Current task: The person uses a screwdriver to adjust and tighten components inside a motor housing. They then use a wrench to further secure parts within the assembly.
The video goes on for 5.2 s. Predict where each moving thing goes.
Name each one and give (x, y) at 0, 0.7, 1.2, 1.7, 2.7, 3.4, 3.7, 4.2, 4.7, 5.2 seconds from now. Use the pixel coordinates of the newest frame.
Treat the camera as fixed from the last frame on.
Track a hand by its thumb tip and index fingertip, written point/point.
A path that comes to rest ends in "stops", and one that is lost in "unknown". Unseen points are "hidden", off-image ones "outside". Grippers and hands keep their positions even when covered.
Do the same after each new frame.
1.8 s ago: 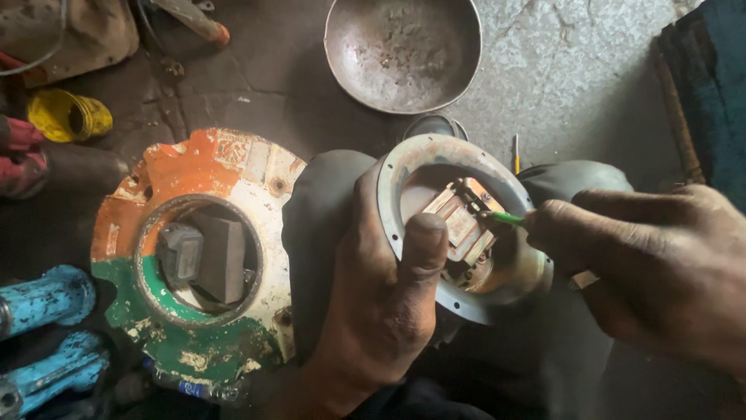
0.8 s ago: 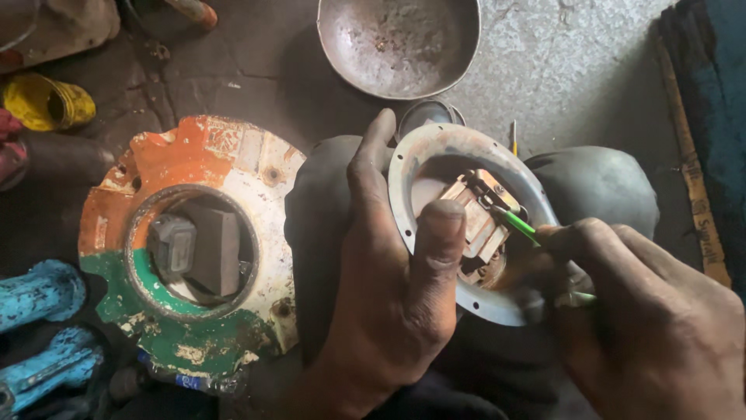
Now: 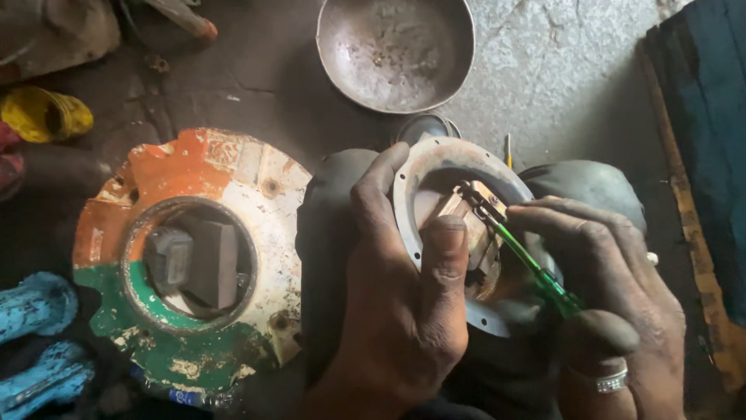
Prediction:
round metal motor housing: (472, 233) (498, 239) (507, 241) (511, 247) (550, 291) (509, 265) (504, 256) stops
small green screwdriver: (536, 268) (578, 283) (572, 263) (620, 260) (669, 292) outside (637, 249) (583, 272) (586, 275) (560, 256)
left hand: (450, 228)/(417, 143) (462, 196)/(436, 143) (473, 192)/(453, 144) (456, 197)/(451, 152) (450, 194)/(497, 173) (428, 168)/(473, 162) (447, 181)/(459, 198) (451, 184)/(465, 189) (467, 196)/(465, 201) (480, 209)/(470, 203)
right hand: (619, 317)/(530, 210) (599, 331)/(599, 227) (605, 293)/(611, 229) (625, 280)/(631, 257) (719, 305)/(700, 288) (731, 274)/(710, 256) (672, 272)/(655, 261) (608, 298)/(603, 272) (626, 311)/(618, 291) (638, 335)/(593, 267)

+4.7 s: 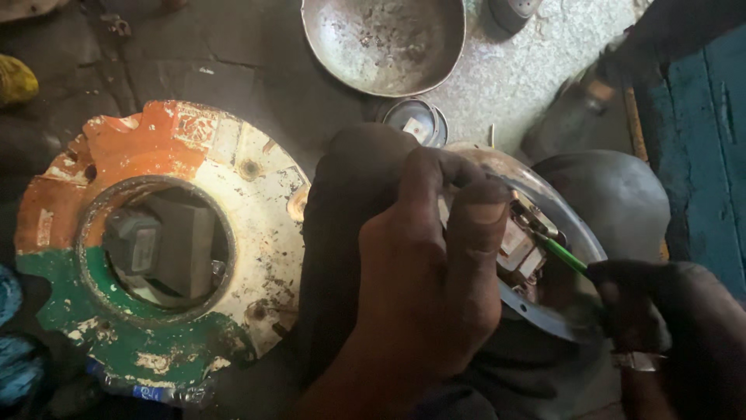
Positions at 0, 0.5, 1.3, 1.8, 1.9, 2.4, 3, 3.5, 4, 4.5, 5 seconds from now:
round metal motor housing: (525, 241) (519, 239) (495, 204) (525, 245) (528, 241) (539, 249) (517, 215) (386, 196) (385, 212) (391, 215) (382, 176)
small green screwdriver: (574, 261) (554, 242) (570, 267) (583, 287) (585, 290) (592, 296) (547, 244) (398, 210) (391, 231) (396, 240) (390, 199)
round metal cover with square block: (415, 126) (415, 126) (415, 126) (415, 126) (415, 126) (415, 126) (415, 126) (415, 126) (428, 106) (471, 65) (473, 68)
left hand: (497, 172)/(479, 182) (506, 187)/(483, 184) (514, 194)/(489, 193) (514, 176)/(497, 181) (511, 174)/(494, 179) (524, 167)/(492, 170) (466, 168)/(475, 147) (346, 180)/(351, 164) (358, 191)/(367, 184) (367, 195)/(374, 185) (355, 162)/(362, 150)
right hand: (612, 296)/(603, 277) (628, 318)/(587, 253) (549, 312)/(524, 225) (614, 275)/(586, 196) (627, 271)/(606, 197) (537, 230)/(509, 128) (680, 211)/(680, 198) (442, 220)/(423, 202) (410, 197)/(390, 175) (442, 168)/(430, 136) (437, 198)/(424, 176)

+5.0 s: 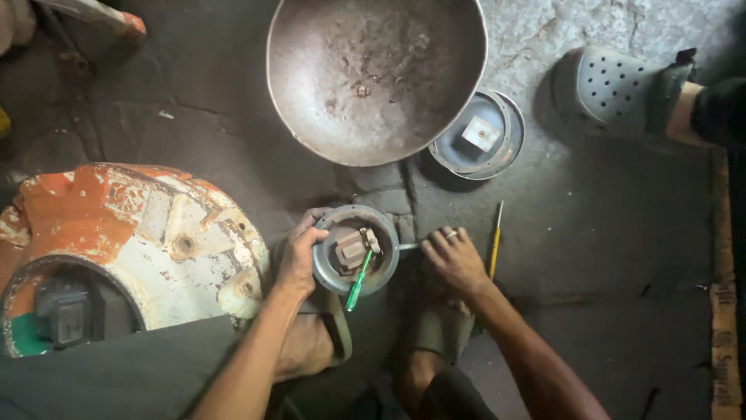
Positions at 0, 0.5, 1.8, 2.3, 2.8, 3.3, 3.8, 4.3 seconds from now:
round metal motor housing: (354, 250) (385, 247) (397, 243) stops
small green screwdriver: (359, 280) (406, 262) (414, 257) (418, 257) (416, 254) stops
small silver wrench: (413, 246) (457, 238) stops
left hand: (322, 232)/(335, 214) (355, 230)/(352, 224) (373, 217)/(366, 212) (372, 222)/(369, 211) stops
right hand: (434, 264)/(422, 237) (444, 261)/(452, 250) (411, 276)/(415, 258) (416, 268)/(415, 254) (410, 265)/(417, 258) (418, 266)/(417, 258) (421, 268)/(420, 257) (425, 272)/(419, 256)

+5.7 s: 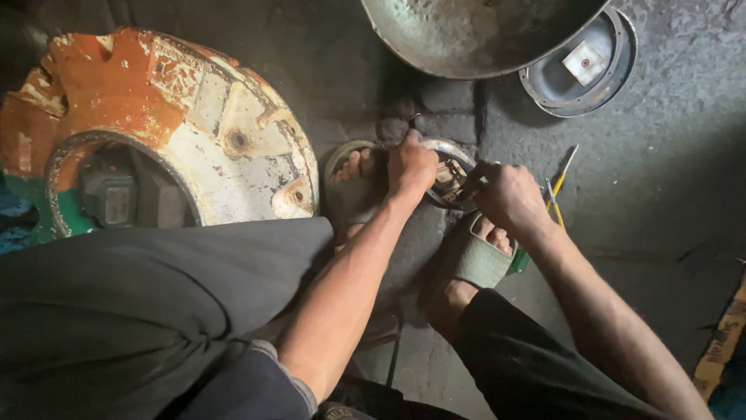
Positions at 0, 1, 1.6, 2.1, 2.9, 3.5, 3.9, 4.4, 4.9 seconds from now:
round metal motor housing: (449, 174) (453, 174) (454, 172) (457, 169) (464, 166) (466, 163) (472, 153) stops
small green screwdriver: hidden (462, 183) hidden hidden hidden (484, 176) (492, 164) stops
long yellow screwdriver with green handle: (551, 196) (551, 196) (551, 196) (551, 196) (551, 196) (551, 196) (550, 214) (507, 220) (516, 222)
left hand: (424, 145)/(420, 131) (434, 149)/(427, 133) (435, 148)/(421, 123) (439, 145)/(430, 130) (443, 135)/(433, 118) (440, 130)/(436, 123) (443, 124)/(438, 117) (444, 126)/(437, 118) (445, 130)/(438, 121)
right hand: (474, 190)/(471, 180) (461, 209)/(469, 189) (465, 204)/(469, 176) (471, 193)/(473, 180) (469, 181)/(479, 177) (525, 207)/(559, 217) (545, 225)/(557, 227) (530, 257)/(531, 239) (523, 245)/(527, 233)

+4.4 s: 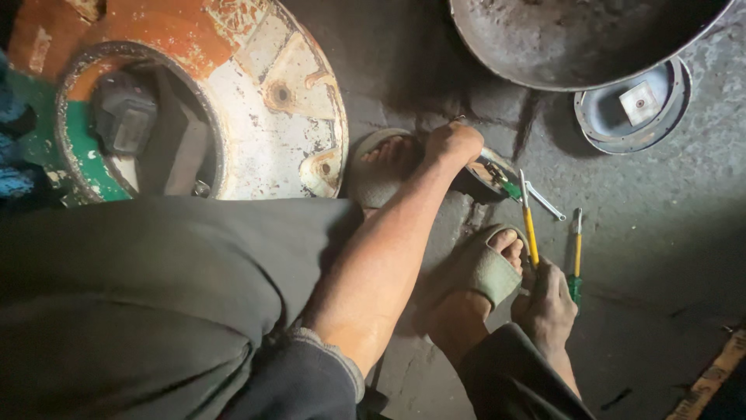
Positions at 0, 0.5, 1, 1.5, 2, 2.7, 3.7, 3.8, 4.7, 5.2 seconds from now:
small green screwdriver: (508, 187) (508, 188) (500, 185) (479, 173) (492, 184) (516, 206) (504, 199) stops
long yellow screwdriver with green handle: (532, 239) (544, 241) (530, 228) (557, 220) (519, 176) (576, 212) (539, 202) (537, 199) (522, 175) (518, 171)
left hand: (473, 137)/(467, 128) (473, 141)/(466, 132) (470, 143)/(462, 132) (473, 145)/(464, 132) (468, 136)/(461, 120) (465, 146)/(460, 140) (466, 143)/(459, 133) (465, 143)/(457, 131) (470, 161)/(457, 141) (474, 148)/(470, 149)
right hand: (535, 283)/(540, 265) (532, 269)/(540, 258) (523, 260)/(533, 244) (511, 229)/(518, 209) (490, 202)/(496, 185) (543, 223)/(536, 211) (517, 214)/(521, 206) (516, 212)/(520, 206) (499, 204)/(507, 211) (504, 209)/(510, 198)

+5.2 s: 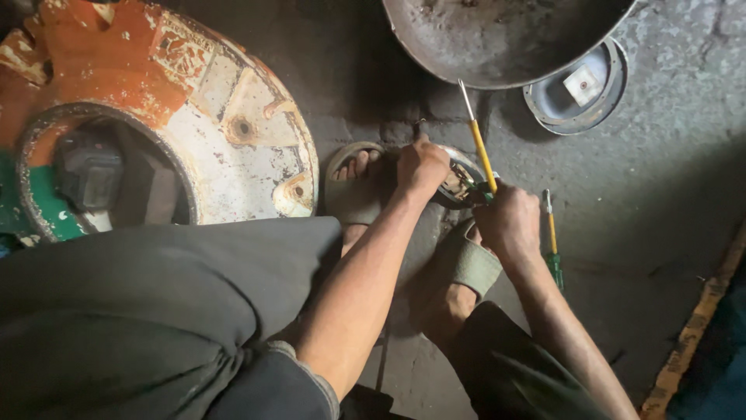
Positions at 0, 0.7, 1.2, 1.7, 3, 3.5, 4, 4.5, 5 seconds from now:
round metal motor housing: (455, 177) (452, 176) (450, 177) (447, 175) (449, 178) (447, 178) (429, 181) (441, 181) (440, 180)
small green screwdriver: (479, 191) hidden hidden hidden (469, 198) (468, 198) (463, 191) (470, 187) (468, 184)
long yellow screwdriver with green handle: (485, 163) (476, 166) (476, 167) (470, 166) (549, 214) stops
left hand: (441, 146)/(439, 147) (439, 147)/(430, 136) (438, 142)/(432, 140) (441, 148)/(435, 145) (431, 146)/(418, 127) (434, 153)/(435, 153) (407, 188)/(374, 183) (397, 166)/(363, 140) (435, 138)/(437, 126)
right hand: (479, 201)/(483, 189) (476, 202)/(481, 191) (475, 197)/(477, 189) (474, 198)/(475, 196) (507, 219)/(517, 204) (504, 246)/(502, 237) (565, 319)/(564, 314) (619, 345)/(615, 353) (597, 340)/(606, 337)

